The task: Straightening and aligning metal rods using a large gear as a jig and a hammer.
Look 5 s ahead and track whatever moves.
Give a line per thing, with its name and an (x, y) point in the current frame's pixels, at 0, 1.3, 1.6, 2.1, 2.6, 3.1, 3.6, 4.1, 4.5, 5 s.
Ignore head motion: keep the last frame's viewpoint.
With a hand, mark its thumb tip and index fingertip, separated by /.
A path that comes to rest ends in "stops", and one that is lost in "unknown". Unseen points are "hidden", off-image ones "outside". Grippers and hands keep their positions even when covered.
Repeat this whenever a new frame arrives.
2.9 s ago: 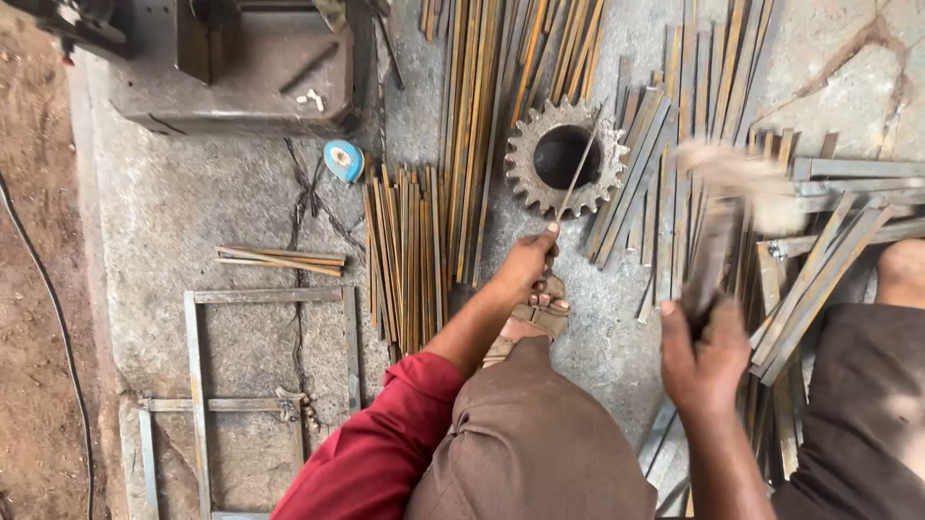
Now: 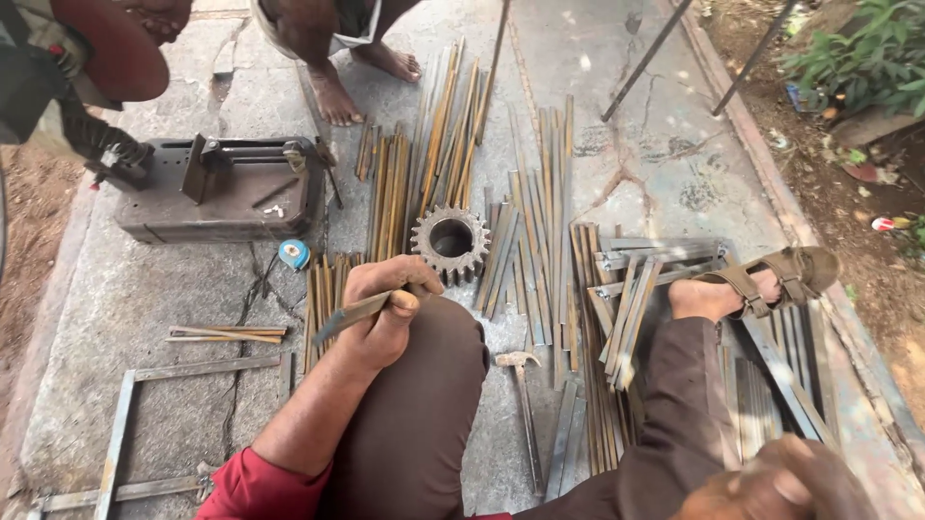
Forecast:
claw hammer: (526, 412) (526, 412) (526, 412) (526, 412) (543, 400) (524, 336) (509, 249) (491, 276) (525, 343) (524, 355)
flat metal strip: (361, 309) (455, 267) (513, 247) (481, 269) (488, 237) (476, 271) (474, 267) (477, 276) (486, 256) (488, 241)
left hand: (408, 309)/(434, 287) (518, 327)/(504, 310) (495, 269)/(491, 255) (473, 292)/(482, 294) (487, 246)/(494, 248) (467, 312)/(466, 322) (460, 307)/(468, 325) (463, 311)/(471, 330) (481, 269)/(497, 275) (485, 251)/(499, 248)
right hand: (793, 463)/(783, 448) (529, 345)/(547, 304) (532, 315)/(530, 310) (493, 283)/(492, 284) (546, 407)/(552, 404) (529, 374)/(537, 377) (510, 286)/(522, 283) (501, 306)/(514, 302) (523, 380)/(533, 386) (523, 391)/(533, 395)

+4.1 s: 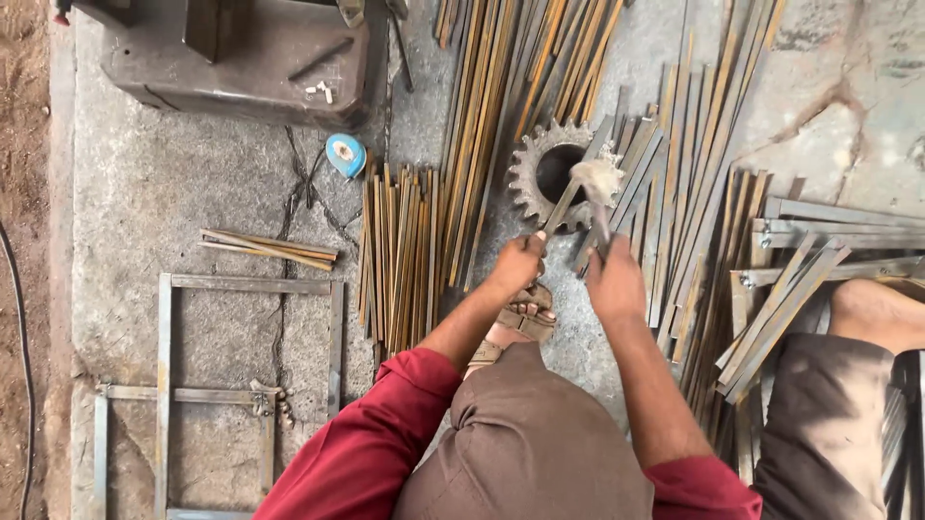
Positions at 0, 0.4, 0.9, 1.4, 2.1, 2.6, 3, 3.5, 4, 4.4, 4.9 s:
claw hammer: (600, 221) (620, 314) (613, 325) (632, 211) (630, 308) (598, 381) (598, 381) (598, 381) (596, 371) (615, 360) (631, 198)
flat metal strip: (569, 192) (600, 191) (612, 171) (567, 200) (562, 229) (627, 199) (636, 187) hidden hidden hidden hidden
flat metal strip: hidden hidden hidden hidden hidden hidden (793, 292) (599, 221) (621, 186) (560, 220) (559, 224)
left hand: (540, 234)/(544, 257) (589, 211)/(608, 220) (603, 188)/(626, 187) (544, 257)/(532, 267) (543, 273)/(540, 257) (611, 257)/(585, 245) (540, 294)/(529, 284) (573, 285)/(572, 285) (615, 212)/(633, 209) (543, 269)/(541, 268) (537, 273)/(535, 274)
right hand: (597, 252)/(616, 250) (601, 348)/(610, 355) (598, 359)/(607, 363) (612, 241)/(624, 239) (614, 332)/(615, 339) (648, 361)/(653, 355) (722, 334)/(753, 335) (589, 282)/(590, 272) (592, 374)/(609, 372) (608, 368)/(608, 358) (622, 239)/(647, 226)

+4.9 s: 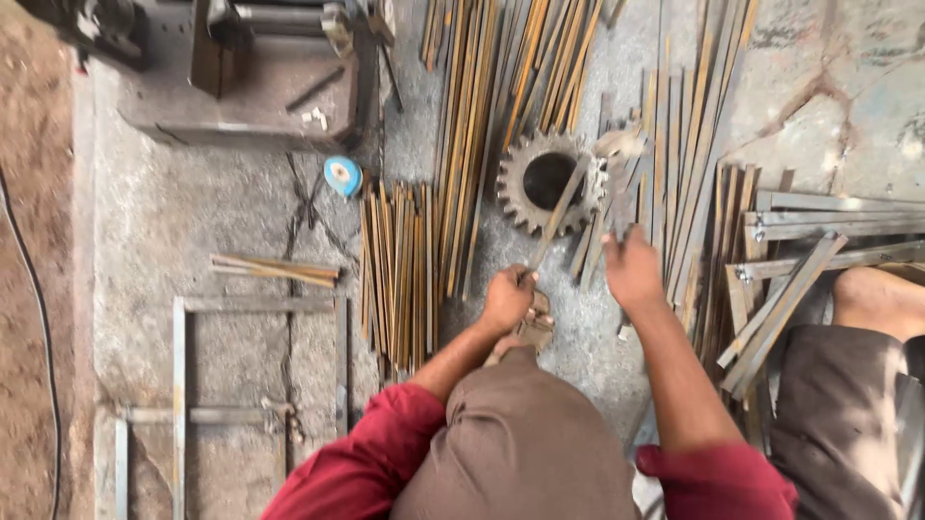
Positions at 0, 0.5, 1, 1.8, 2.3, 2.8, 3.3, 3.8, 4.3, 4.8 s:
claw hammer: (620, 195) (611, 218) (613, 256) (617, 191) (592, 239) (612, 307) (649, 259) (671, 178) (619, 248) (639, 198)
flat metal strip: (554, 224) (550, 225) (600, 203) (561, 217) (558, 219) (597, 199) (562, 217) (571, 222) (565, 234) (564, 233)
left hand: (534, 274)/(532, 275) (532, 273)/(528, 274) (593, 205)/(611, 225) (547, 255)/(552, 275) (545, 257)/(550, 276) (586, 216)/(603, 224) (554, 265)/(564, 271) (550, 260)/(558, 280) (547, 263)/(558, 288) (547, 263)/(554, 287)
right hand: (615, 237)/(640, 222) (601, 256)/(614, 265) (597, 287)/(615, 291) (599, 242)/(614, 244) (598, 271)/(615, 272) (600, 343)/(607, 356) (626, 312)/(630, 322) (626, 229)/(638, 232) (610, 290)/(617, 299) (611, 245)/(622, 249)

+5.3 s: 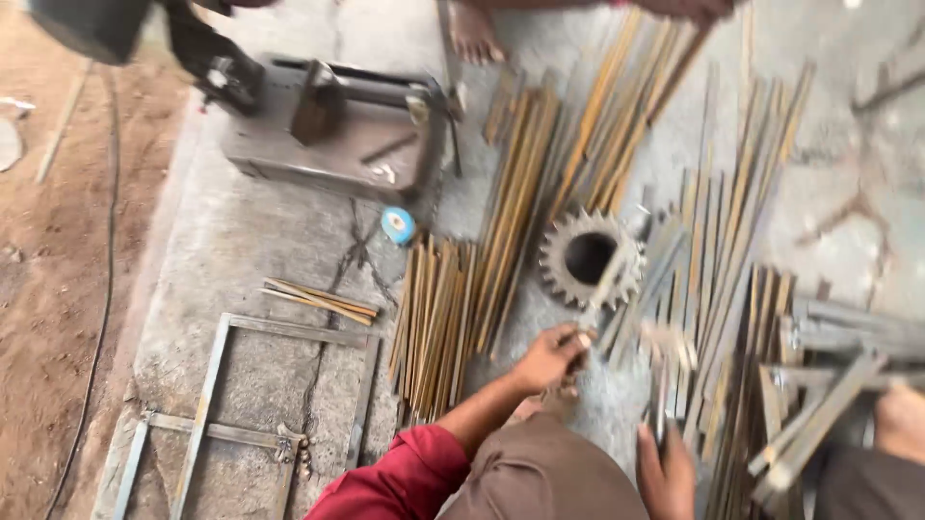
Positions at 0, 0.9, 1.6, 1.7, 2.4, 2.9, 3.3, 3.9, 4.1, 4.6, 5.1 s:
claw hammer: (661, 393) (802, 461) (747, 401) (724, 430) (675, 482) (653, 475) (650, 480) (684, 355) (620, 310) (673, 272) (641, 307)
flat metal strip: (601, 292) (603, 334) (621, 340) (651, 341) (602, 243) (609, 278) (622, 261) (591, 287) (591, 291) (593, 298) (585, 293)
left hand: (581, 340)/(586, 334) (579, 342)/(596, 337) (577, 335)/(602, 327) (605, 320)/(629, 315) (580, 282)/(591, 270) (596, 302)/(605, 308) (618, 270)/(630, 281) (573, 335)/(567, 344) (574, 345)/(567, 356) (575, 352)/(561, 352) (572, 327)/(574, 345)
right hand: (642, 428)/(647, 434) (737, 508)/(760, 458) (746, 474)/(771, 426) (714, 495)/(740, 455) outside/(679, 503) outside/(665, 497) outside/(660, 502) (650, 398)/(684, 378) (621, 347)/(638, 339) (645, 319)/(655, 322) (637, 338)/(648, 335)

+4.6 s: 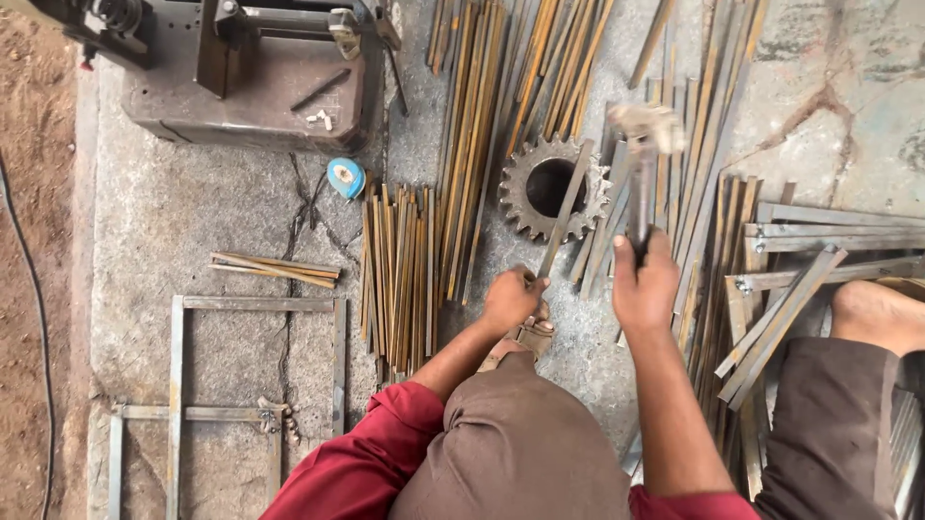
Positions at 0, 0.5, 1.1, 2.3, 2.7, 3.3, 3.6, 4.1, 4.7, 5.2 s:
claw hammer: (642, 188) (610, 229) (618, 193) (612, 357) (614, 361) (647, 275) (620, 203) (631, 271) (637, 312) (597, 235)
flat metal strip: (561, 224) (553, 220) (553, 231) (603, 218) (609, 213) (562, 224) (562, 228) (576, 230) (600, 199) (553, 226)
left hand: (547, 283)/(533, 285) (542, 257)/(546, 275) (531, 270)/(537, 295) (592, 225)/(618, 231) (600, 219)/(618, 225) (542, 265)/(539, 276) (544, 269)/(538, 278) (560, 263)/(572, 263) (590, 213)/(610, 214) (541, 250)/(546, 269)
right hand: (615, 242)/(625, 245) (608, 262)/(619, 257) (619, 220)/(628, 217) (610, 392)/(630, 374) (613, 394)/(632, 376) (625, 317)/(657, 295) (605, 267)/(628, 236) (618, 317)/(640, 291) (622, 365)/(646, 340) (610, 268)/(624, 236)

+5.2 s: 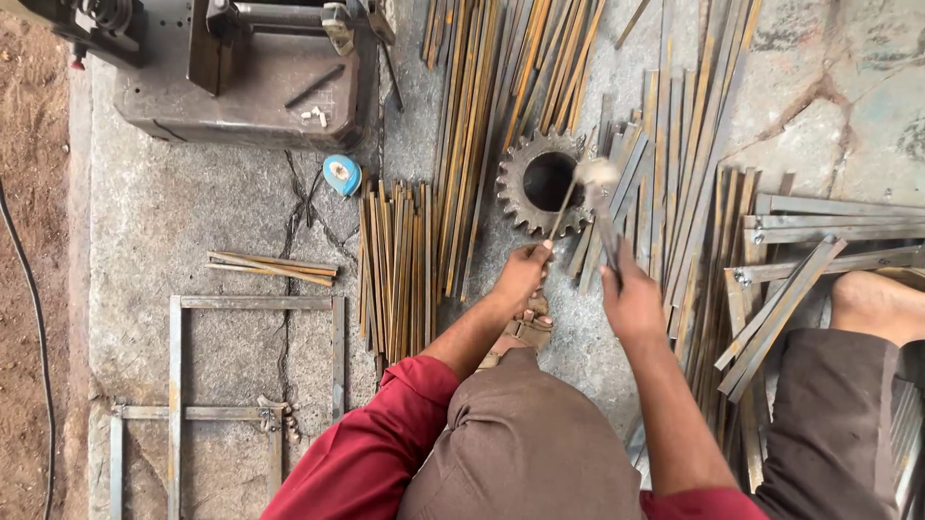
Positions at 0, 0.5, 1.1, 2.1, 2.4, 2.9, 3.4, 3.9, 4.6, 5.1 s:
claw hammer: (606, 228) (635, 221) (642, 372) (642, 372) (639, 312) (634, 319) (634, 297) (579, 247) (628, 290) (634, 305)
flat metal strip: (559, 220) (554, 227) (577, 302) (580, 218) (587, 181) (593, 178) (562, 189) (566, 161) (556, 185) (593, 178)
left hand: (547, 244)/(551, 263) (537, 253)/(548, 273) (572, 310)/(583, 310) (570, 260)/(582, 256) (581, 203)/(597, 203) (586, 195)/(603, 194) (543, 259)/(534, 256) (536, 223)/(527, 235) (541, 242)/(541, 247) (592, 192)/(611, 189)
right hand: (618, 262)/(632, 229) (624, 267)/(647, 238) (613, 289)/(611, 257) (605, 270)/(604, 256) (630, 352)/(657, 335) (624, 365)/(637, 355) (621, 363)/(619, 351) (580, 290)/(587, 284) (618, 337)/(612, 339) (623, 353)/(618, 362)

